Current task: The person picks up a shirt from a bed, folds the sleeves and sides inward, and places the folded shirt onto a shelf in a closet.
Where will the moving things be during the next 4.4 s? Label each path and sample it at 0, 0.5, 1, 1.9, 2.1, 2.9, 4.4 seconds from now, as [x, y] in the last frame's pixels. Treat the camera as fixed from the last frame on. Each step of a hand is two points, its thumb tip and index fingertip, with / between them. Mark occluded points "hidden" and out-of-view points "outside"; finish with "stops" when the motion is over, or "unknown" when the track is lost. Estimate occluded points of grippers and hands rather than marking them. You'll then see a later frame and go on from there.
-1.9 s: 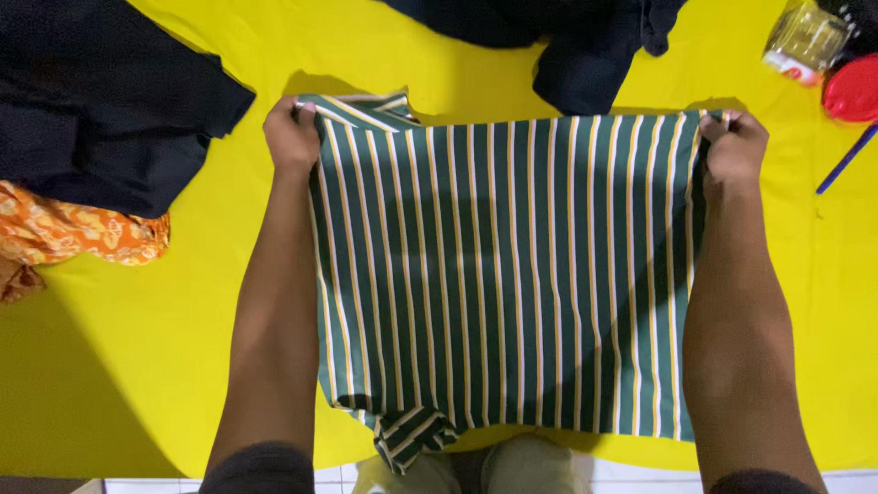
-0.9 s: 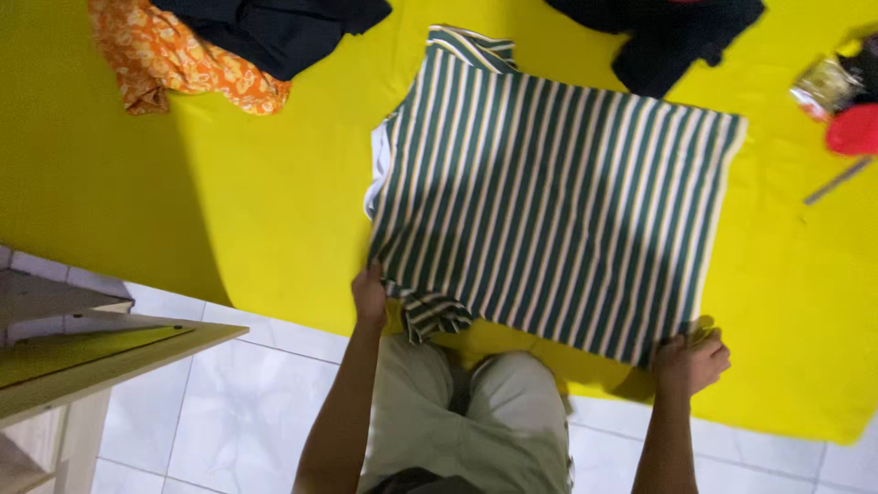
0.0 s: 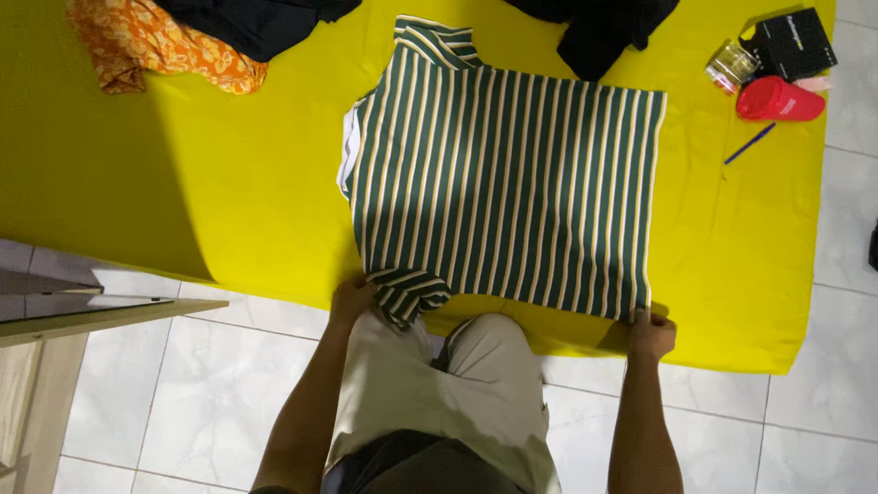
green striped shirt with white collar: [503, 189] [493, 175] [482, 164] [476, 164] [472, 166] [479, 167] [504, 182]
left hand: [376, 284]/[371, 280] [349, 187]/[371, 190] [365, 196]/[368, 192] [371, 193]/[367, 187] [366, 185]/[357, 176] [362, 220]/[359, 232] [369, 266]/[360, 270]
right hand: [639, 303]/[654, 315] [428, 141]/[419, 110] [374, 109]/[367, 105] [389, 139]/[397, 128] [391, 138]/[394, 136] [399, 83]/[387, 81] [494, 315]/[496, 301]

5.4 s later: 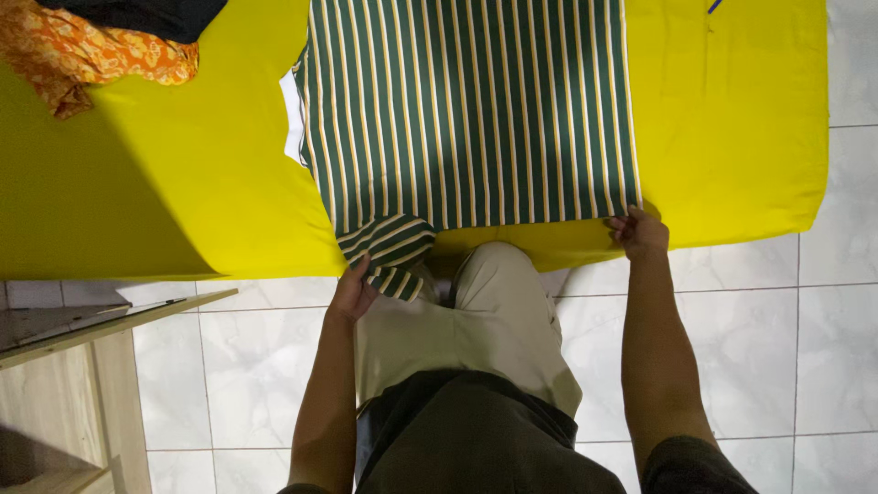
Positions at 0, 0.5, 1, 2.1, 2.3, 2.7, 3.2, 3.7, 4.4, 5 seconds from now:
green striped shirt with white collar: [469, 107] [467, 100] [461, 69] [465, 62] [461, 59] [458, 71] [450, 64] [451, 66] [457, 69] [460, 70]
left hand: [364, 256]/[372, 247] [358, 270]/[370, 270] [295, 108]/[304, 118] [331, 177]/[315, 169] [376, 181]/[351, 162] [390, 179]/[370, 149] [388, 135]/[372, 110] [388, 130]/[374, 106] [337, 136]/[313, 106] [326, 126]/[310, 115]
right hand: [633, 200]/[625, 203] [647, 201]/[639, 204] [653, 87]/[638, 86] [591, 116]/[597, 102] [424, 125]/[415, 104] [399, 81]/[394, 87] [384, 119]/[368, 120] [424, 123]/[422, 137] [424, 123]/[416, 131] [406, 142]/[413, 142]

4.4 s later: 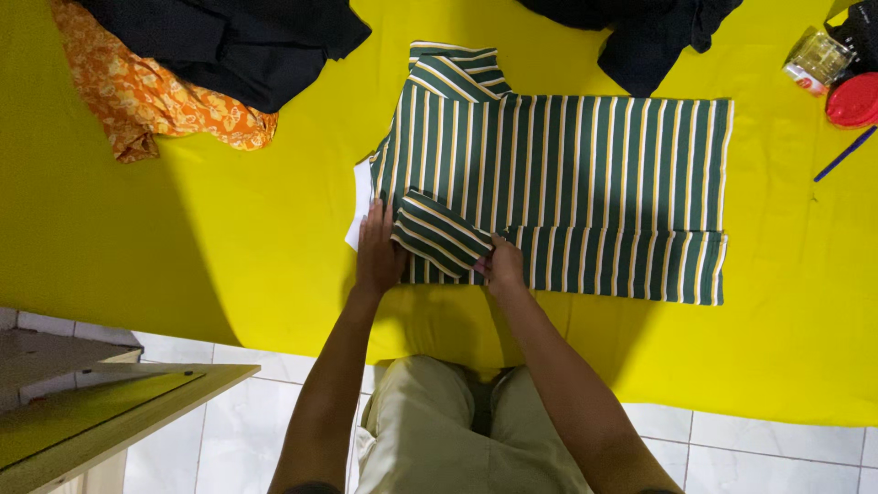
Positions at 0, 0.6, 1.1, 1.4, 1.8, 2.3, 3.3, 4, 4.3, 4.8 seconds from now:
green striped shirt with white collar: [543, 195] [544, 193] [540, 194] [544, 193] [546, 190] [541, 194] [550, 208] [536, 209] [540, 208] [549, 223]
left hand: [404, 240]/[386, 207] [393, 222]/[378, 207] [418, 196]/[407, 195] [409, 187]/[405, 185] [452, 262]/[440, 212] [404, 289]/[411, 256] [388, 281]/[402, 244] [424, 149]/[396, 120] [403, 109]/[396, 107] [400, 147]/[392, 128]
right hand: [495, 235]/[484, 239] [472, 252]/[478, 252] [456, 270]/[463, 266] [466, 273]/[477, 268] [463, 286]/[462, 251] [663, 305]/[670, 278] [693, 304]/[696, 273] [675, 140]/[699, 112] [685, 140]/[694, 121] [682, 215]/[683, 193]

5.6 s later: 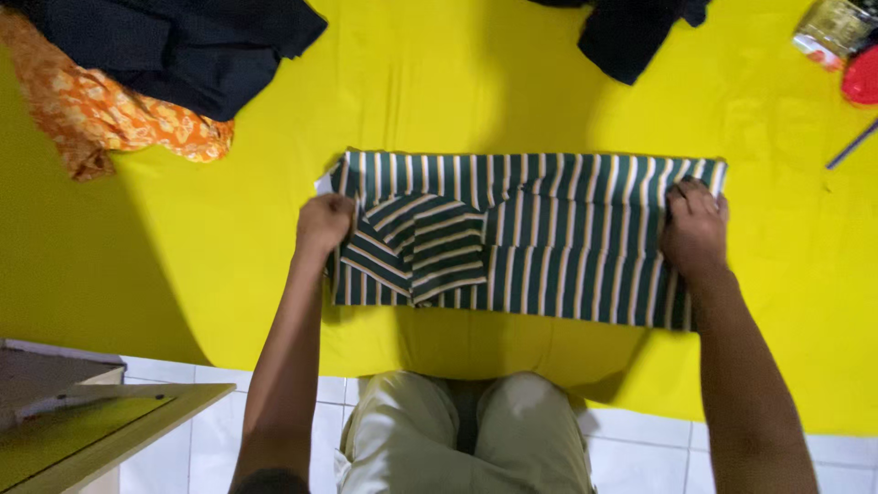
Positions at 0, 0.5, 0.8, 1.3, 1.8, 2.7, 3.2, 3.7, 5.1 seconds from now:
green striped shirt with white collar: [521, 236] [515, 237] [515, 243] [522, 252] [506, 249] [505, 243] [503, 242] [526, 244] [515, 242]
left hand: [350, 201]/[346, 203] [348, 190]/[347, 196] [353, 214]/[338, 210] [356, 163]/[352, 158] [341, 165]/[339, 161] [533, 179]/[525, 174] [554, 236]/[553, 227] [491, 203]/[467, 172] [395, 316]/[392, 310]
right hand: [673, 212]/[671, 195] [713, 198]/[702, 200] [707, 240]/[698, 233] [684, 204]/[688, 187] [725, 184]/[735, 181] [730, 239]/[729, 236] [643, 224]/[671, 184] [524, 233]/[542, 189] [481, 295]/[473, 287]

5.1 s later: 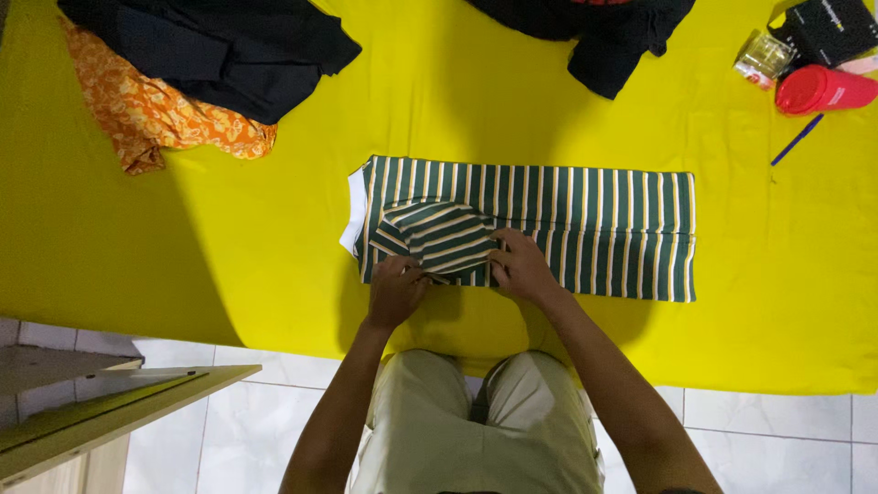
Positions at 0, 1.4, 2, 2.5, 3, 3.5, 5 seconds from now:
left hand: [426, 280]/[423, 275] [404, 197]/[402, 203] [442, 229]/[416, 185] [440, 212]/[406, 171] [443, 208]/[406, 169] [497, 230]/[505, 206] [511, 234]/[510, 204]
right hand: [500, 264]/[492, 257] [490, 182]/[492, 187] [460, 223]/[474, 184] [471, 223]/[487, 182] [655, 227]/[691, 202] [685, 242]/[687, 224] [686, 214]/[697, 224]

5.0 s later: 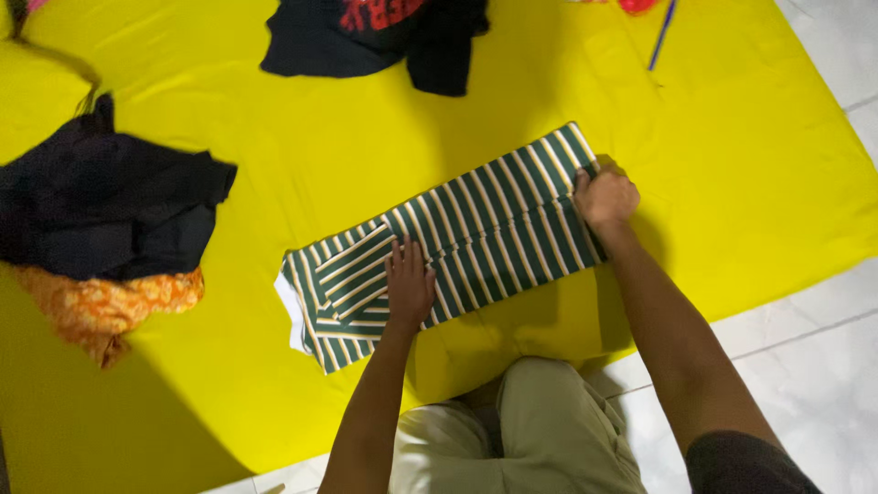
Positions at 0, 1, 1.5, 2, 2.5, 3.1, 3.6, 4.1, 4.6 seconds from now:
green striped shirt with white collar: [450, 248] [392, 272] [383, 266] [395, 267] [398, 269] [395, 277] stops
left hand: [431, 269]/[416, 243] [366, 250]/[365, 226] [300, 299]/[297, 279] [306, 314]/[303, 295] [324, 310]/[312, 291] [318, 335]/[307, 305] [305, 303]/[302, 305] [291, 293]/[282, 294] [301, 299]/[287, 296]
right hand: [580, 170]/[601, 171] [371, 259]/[368, 252] [359, 340]/[347, 304] [393, 343]/[376, 324] [427, 324]/[410, 303] [441, 322]/[426, 314] [424, 302]/[410, 292] [395, 294]/[389, 254] [391, 298]/[391, 254]

